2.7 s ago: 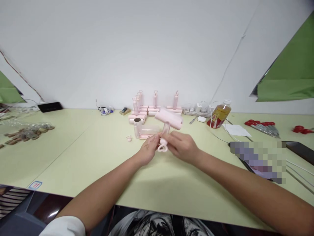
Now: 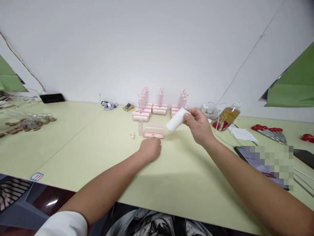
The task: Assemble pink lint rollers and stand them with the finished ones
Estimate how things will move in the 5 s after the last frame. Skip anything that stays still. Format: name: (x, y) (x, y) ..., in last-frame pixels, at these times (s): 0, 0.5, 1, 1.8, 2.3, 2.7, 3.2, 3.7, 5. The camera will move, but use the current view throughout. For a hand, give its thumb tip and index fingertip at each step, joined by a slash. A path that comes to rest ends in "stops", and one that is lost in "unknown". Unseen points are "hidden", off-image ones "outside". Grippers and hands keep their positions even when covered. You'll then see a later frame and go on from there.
white adhesive roll: (177, 120) (191, 152) (185, 159) (185, 159) (185, 158) (185, 157) (185, 157) (185, 155) (187, 142)
round pink end cap: (164, 142) (170, 144) (171, 142) (178, 147) (178, 145) (178, 145) (178, 144) (178, 143) hidden
round pink end cap: (151, 140) (151, 140) (151, 140) (151, 140) (151, 140) (151, 140) (151, 140) hidden (171, 142)
pink roller housing: (153, 135) (153, 135) (153, 135) (153, 135) (153, 135) (153, 135) (153, 135) (153, 135) (161, 137)
left hand: (159, 146)/(159, 149) (169, 146)/(170, 148) (173, 142)/(169, 141) (177, 153)/(176, 146) (177, 157)/(177, 144) (175, 156)/(177, 139) (175, 158)/(175, 135) (172, 151)/(174, 135) (167, 153)/(170, 147)
right hand: (185, 113)/(187, 116) (185, 143)/(184, 136) (179, 151)/(177, 141) (179, 151)/(174, 141) (180, 150)/(177, 138) (180, 149)/(177, 138) (180, 148)/(178, 137) (181, 148)/(179, 135) (193, 134)/(195, 134)

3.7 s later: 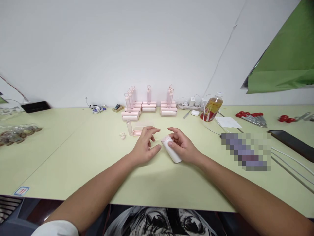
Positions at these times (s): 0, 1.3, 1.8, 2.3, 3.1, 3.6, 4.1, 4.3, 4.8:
white adhesive roll: (171, 149) (175, 137) (174, 136) (170, 141) (169, 133) stops
round pink end cap: hidden (159, 138) (160, 140) (159, 145) (156, 132) (156, 132) (159, 131) stops
pink roller housing: (138, 133) (149, 135) (153, 134) stops
left hand: (160, 146)/(161, 131) (158, 149)/(161, 143) (160, 151)/(163, 144) (159, 150)/(161, 145) (155, 134)/(154, 129) (156, 135)/(156, 131) (160, 141)/(151, 123) (159, 141)/(160, 131) (158, 142)/(160, 131)
right hand: (169, 142)/(167, 130) (180, 128)/(183, 127) (180, 128)/(182, 127) (175, 131)/(176, 130) (177, 130)/(176, 129) (176, 132)/(172, 132) stops

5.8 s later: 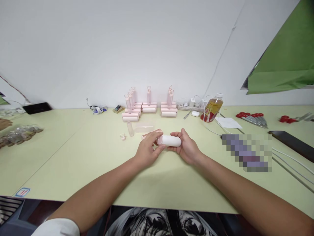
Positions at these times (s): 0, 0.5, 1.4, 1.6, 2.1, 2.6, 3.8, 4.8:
round pink end cap: (159, 140) (162, 144) (168, 152) (171, 150) (169, 148) (169, 144) hidden hidden
pink roller housing: (150, 134) (150, 134) (150, 134) (153, 133) (158, 140) (161, 143) (163, 147) (162, 147)
left hand: (164, 146)/(165, 133) (172, 153)/(164, 145) (163, 139)/(165, 140) (155, 136)/(152, 132) (156, 147)/(154, 146) (161, 149)/(159, 147) (165, 145)/(161, 151) (164, 144)/(159, 149)
right hand: (181, 129)/(172, 134) (175, 138)/(180, 131) (167, 155)/(171, 128) (170, 154)/(173, 131) (167, 149)/(168, 134) (167, 146)/(168, 132) (163, 146)/(164, 138) (163, 146)/(163, 138)

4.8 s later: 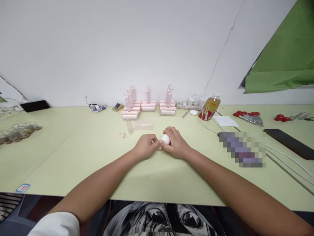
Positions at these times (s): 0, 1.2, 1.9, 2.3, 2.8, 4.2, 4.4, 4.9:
left hand: (163, 141)/(158, 146) (162, 140)/(157, 146) (162, 140)/(157, 147) (161, 139)/(157, 145) (161, 140)/(158, 144) (159, 138)/(156, 146) (158, 138)/(155, 146) (154, 134)/(151, 130)

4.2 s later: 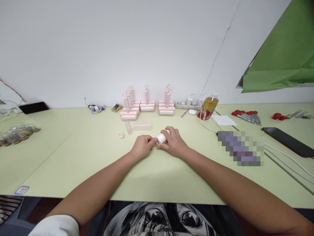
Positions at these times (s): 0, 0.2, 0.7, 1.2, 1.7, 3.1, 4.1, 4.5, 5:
white adhesive roll: (162, 138) (163, 136) (163, 137) (165, 134) (163, 132) (154, 134) (167, 135) (171, 133) (172, 135)
pink roller housing: (159, 143) (160, 143) (161, 142) (163, 138) (160, 136) (149, 133) (161, 138) (168, 139) (169, 140)
translucent tube handle: (129, 127) (129, 127) (129, 127) (129, 127) (129, 127) (129, 127) (129, 127) (128, 125) (143, 128)
left hand: (158, 138)/(155, 146) (157, 138)/(155, 146) (153, 135)/(150, 130) (153, 139)/(152, 131) (158, 136)/(155, 140) (149, 128)/(153, 131) (151, 131)/(150, 130) (134, 125)/(125, 122) (145, 135)/(140, 137)
right hand: (157, 145)/(160, 134) (158, 143)/(160, 133) (163, 143)/(161, 134) (167, 139)/(165, 132) (164, 138)/(163, 129) (167, 135)/(165, 134) (163, 138)/(164, 132) (170, 136)/(171, 130) (169, 136)/(170, 130)

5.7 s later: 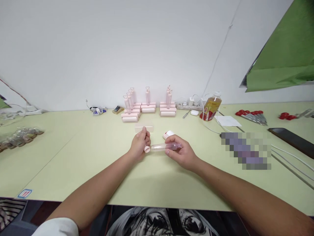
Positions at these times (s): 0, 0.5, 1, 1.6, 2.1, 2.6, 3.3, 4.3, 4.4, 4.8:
white adhesive roll: (170, 134) (170, 134) (170, 134) (170, 134) (170, 134) (170, 134) (180, 129) (177, 132) (177, 132) (175, 135)
pink roller housing: (166, 136) (166, 136) (166, 136) (166, 136) (166, 136) (171, 135) (176, 133) (174, 136) (173, 136) (171, 138)
translucent tube handle: (163, 147) (160, 150) (157, 154) (159, 155) (159, 150) (164, 142) (161, 137) (163, 140) (163, 140) (161, 142)
left hand: (146, 125)/(148, 136) (146, 126)/(147, 136) (156, 138)/(153, 148) (155, 138)/(152, 148) (159, 138)/(151, 147) (163, 148)/(162, 141) (158, 140)/(160, 140) (161, 145)/(162, 138) stops
right hand: (166, 150)/(167, 146) (161, 154)/(161, 151) (159, 159)/(156, 154) (160, 160)/(155, 153) (161, 150)/(158, 144) (168, 142)/(165, 138) (179, 131)/(174, 123) (176, 134)/(171, 124) (176, 134)/(171, 124) (173, 138)/(172, 126)

